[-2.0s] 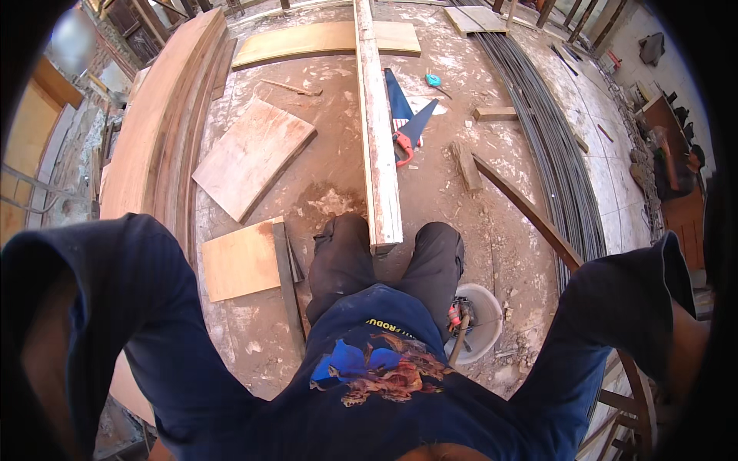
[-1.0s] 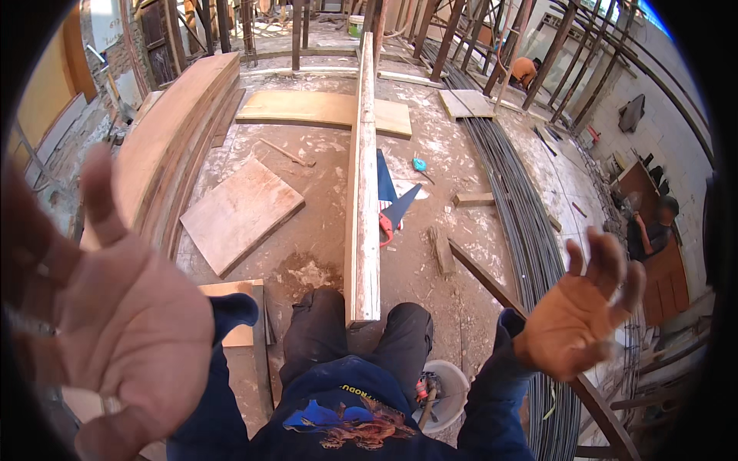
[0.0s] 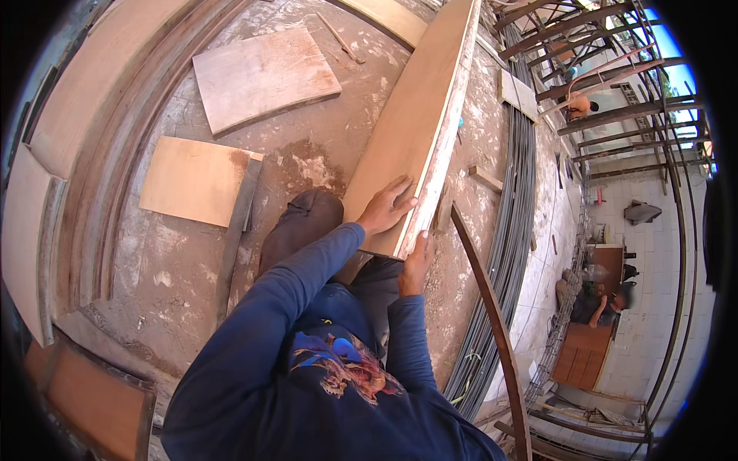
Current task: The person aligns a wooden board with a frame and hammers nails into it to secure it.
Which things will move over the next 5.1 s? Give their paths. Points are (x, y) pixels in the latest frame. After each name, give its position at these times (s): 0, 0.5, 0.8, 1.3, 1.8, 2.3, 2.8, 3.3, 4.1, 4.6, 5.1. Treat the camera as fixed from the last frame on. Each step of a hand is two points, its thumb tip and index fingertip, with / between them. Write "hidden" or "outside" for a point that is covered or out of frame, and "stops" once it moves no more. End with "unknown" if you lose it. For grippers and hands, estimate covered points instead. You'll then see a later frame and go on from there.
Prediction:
long plywood board with timber frame: (417, 127) (409, 146) (406, 142) (406, 158) (433, 143) (449, 126) (430, 151) (436, 147) (400, 176) stops
left hand: (415, 201)/(409, 177) (369, 213)/(371, 199) (361, 183)/(365, 172) (351, 208)/(353, 193) (379, 273)/(378, 208) (383, 256)/(374, 208) (390, 230)/(378, 185) (387, 227)/(382, 176) (339, 242)/(360, 202) (331, 255)/(340, 239) (331, 260)/(342, 239)
right hand: (426, 232)/(417, 226) (421, 227)/(416, 221) (423, 229)/(419, 224) (424, 232)/(420, 225) (407, 226)/(401, 220) (396, 227)/(385, 221) (398, 235)/(381, 220) (391, 242)/(377, 227) (361, 251)/(374, 231) (360, 256)/(361, 243) (366, 258)/(363, 240)

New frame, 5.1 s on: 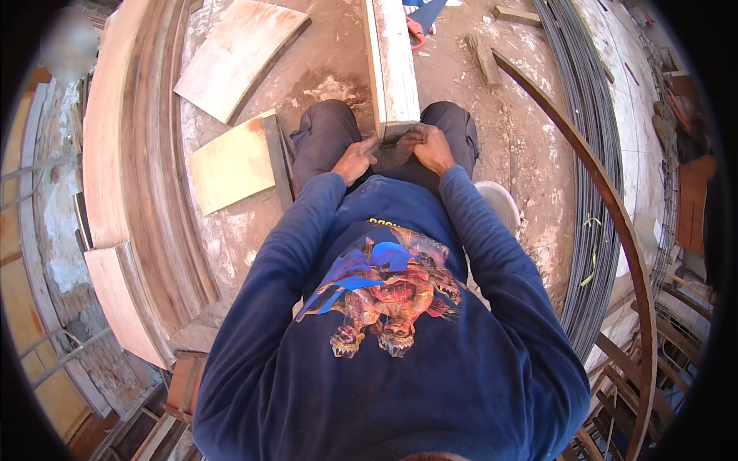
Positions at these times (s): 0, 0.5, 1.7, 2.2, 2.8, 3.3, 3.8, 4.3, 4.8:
long plywood board with timber frame: (390, 48) outside outside outside outside outside (406, 130) stops
left hand: (377, 162)/(382, 136) (370, 121)/(378, 112) (401, 98)/(365, 74) (393, 97)/(371, 65) (399, 100)/(370, 63) (386, 110)/(359, 88) (351, 94)/(336, 92) (157, 233)/(163, 239) (192, 110)/(208, 125)
right hand: (416, 144)/(405, 127) (425, 107)/(418, 106) (399, 82)/(426, 45) (370, 100)/(386, 59) (378, 98)/(400, 71) (457, 154)/(488, 115) (495, 262)/(513, 240) (495, 118)/(494, 126) outside

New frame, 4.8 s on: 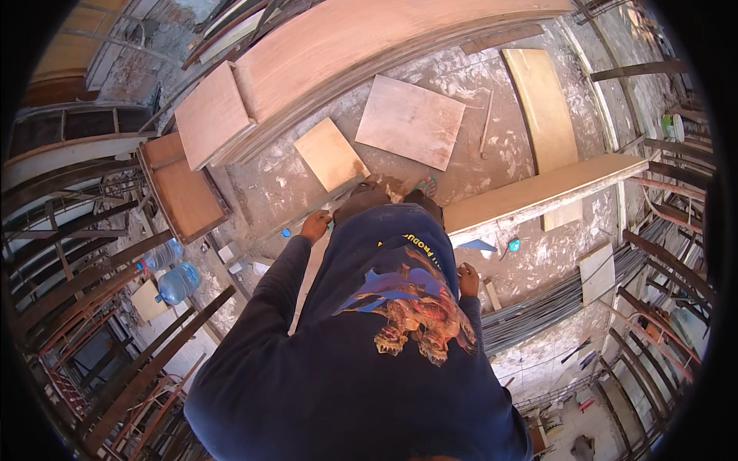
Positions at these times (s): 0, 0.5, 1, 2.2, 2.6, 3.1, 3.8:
left hand: (331, 216)/(330, 214) (358, 227)/(356, 225) (361, 189)/(358, 190) (372, 222)/(371, 224) (362, 251)/(362, 252) (311, 295)/(316, 293) (258, 284)/(269, 286)
right hand: (463, 264)/(461, 262) (515, 204)/(513, 204) (496, 171)/(495, 172) (504, 154)/(502, 158) (430, 107)/(431, 107) (297, 124)/(306, 116) (246, 93)/(259, 99)

